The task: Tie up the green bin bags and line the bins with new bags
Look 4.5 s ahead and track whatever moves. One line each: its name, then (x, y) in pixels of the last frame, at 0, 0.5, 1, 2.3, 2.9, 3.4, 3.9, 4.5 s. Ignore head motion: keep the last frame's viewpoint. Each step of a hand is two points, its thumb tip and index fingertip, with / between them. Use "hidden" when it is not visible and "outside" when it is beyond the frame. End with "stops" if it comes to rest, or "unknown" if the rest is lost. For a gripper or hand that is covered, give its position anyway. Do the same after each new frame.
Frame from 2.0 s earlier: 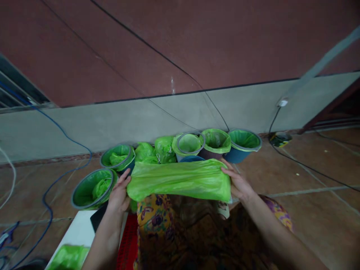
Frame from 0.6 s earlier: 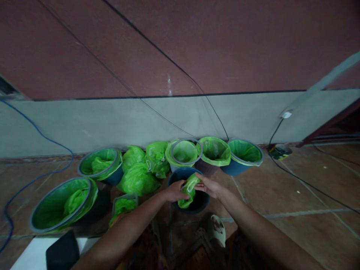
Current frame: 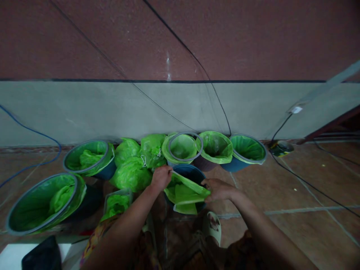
green bin bag: (186, 194) (190, 188) (194, 187) (187, 199) (189, 203) (191, 203) (191, 197) (195, 194)
left hand: (171, 173)/(174, 173) (174, 171)/(177, 169) (162, 163)/(165, 163) (168, 166)/(169, 168) (181, 171)/(182, 173) (184, 171)/(184, 174) (178, 167)/(179, 170) (176, 168)/(176, 171)
right hand: (207, 201)/(201, 188) (204, 166)/(202, 169) unknown

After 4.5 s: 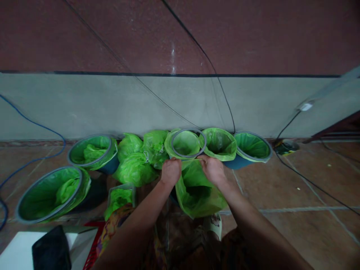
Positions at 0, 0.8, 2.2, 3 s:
green bin bag: (197, 191) (194, 194) (193, 187) (189, 185)
right hand: (201, 161)/(197, 159) (197, 167)/(195, 158) (203, 167)/(202, 172) (198, 162)/(198, 166)

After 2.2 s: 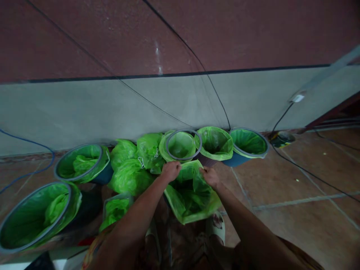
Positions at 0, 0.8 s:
left hand: (180, 167)/(180, 167) (169, 168)/(169, 171)
right hand: (201, 169)/(199, 175) (194, 164)/(195, 168)

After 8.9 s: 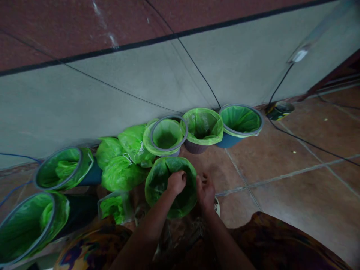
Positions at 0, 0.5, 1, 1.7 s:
left hand: (183, 176)/(184, 176) (156, 172)/(155, 166) unknown
right hand: (198, 176)/(200, 173) (189, 164)/(187, 165) (185, 165)/(186, 165) (180, 161)/(178, 161)

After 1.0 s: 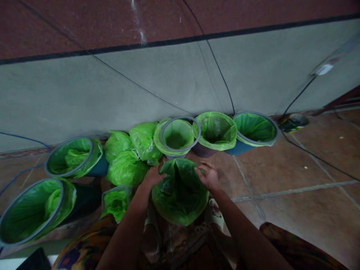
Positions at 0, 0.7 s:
right hand: (197, 167)/(197, 167) (191, 162)/(188, 162)

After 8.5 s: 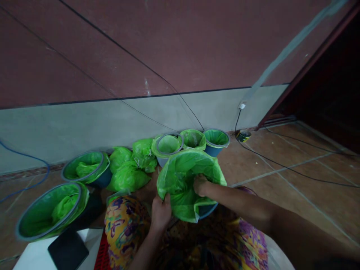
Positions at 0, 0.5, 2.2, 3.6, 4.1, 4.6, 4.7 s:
green bin bag: (190, 184) (186, 180) (175, 169) (173, 175) stops
dark blue plastic bin: (192, 191) (190, 187) (175, 173) (173, 176) stops
grey bin rim ring: (168, 144) (168, 144) (168, 144) (168, 144) (170, 144) (171, 154) (173, 164)
left hand: (168, 193)/(171, 196) (166, 192)/(168, 195) (183, 185)/(178, 181) (158, 181)/(160, 181) (161, 182)/(157, 181) (144, 167)/(150, 168) (147, 166)/(153, 167)

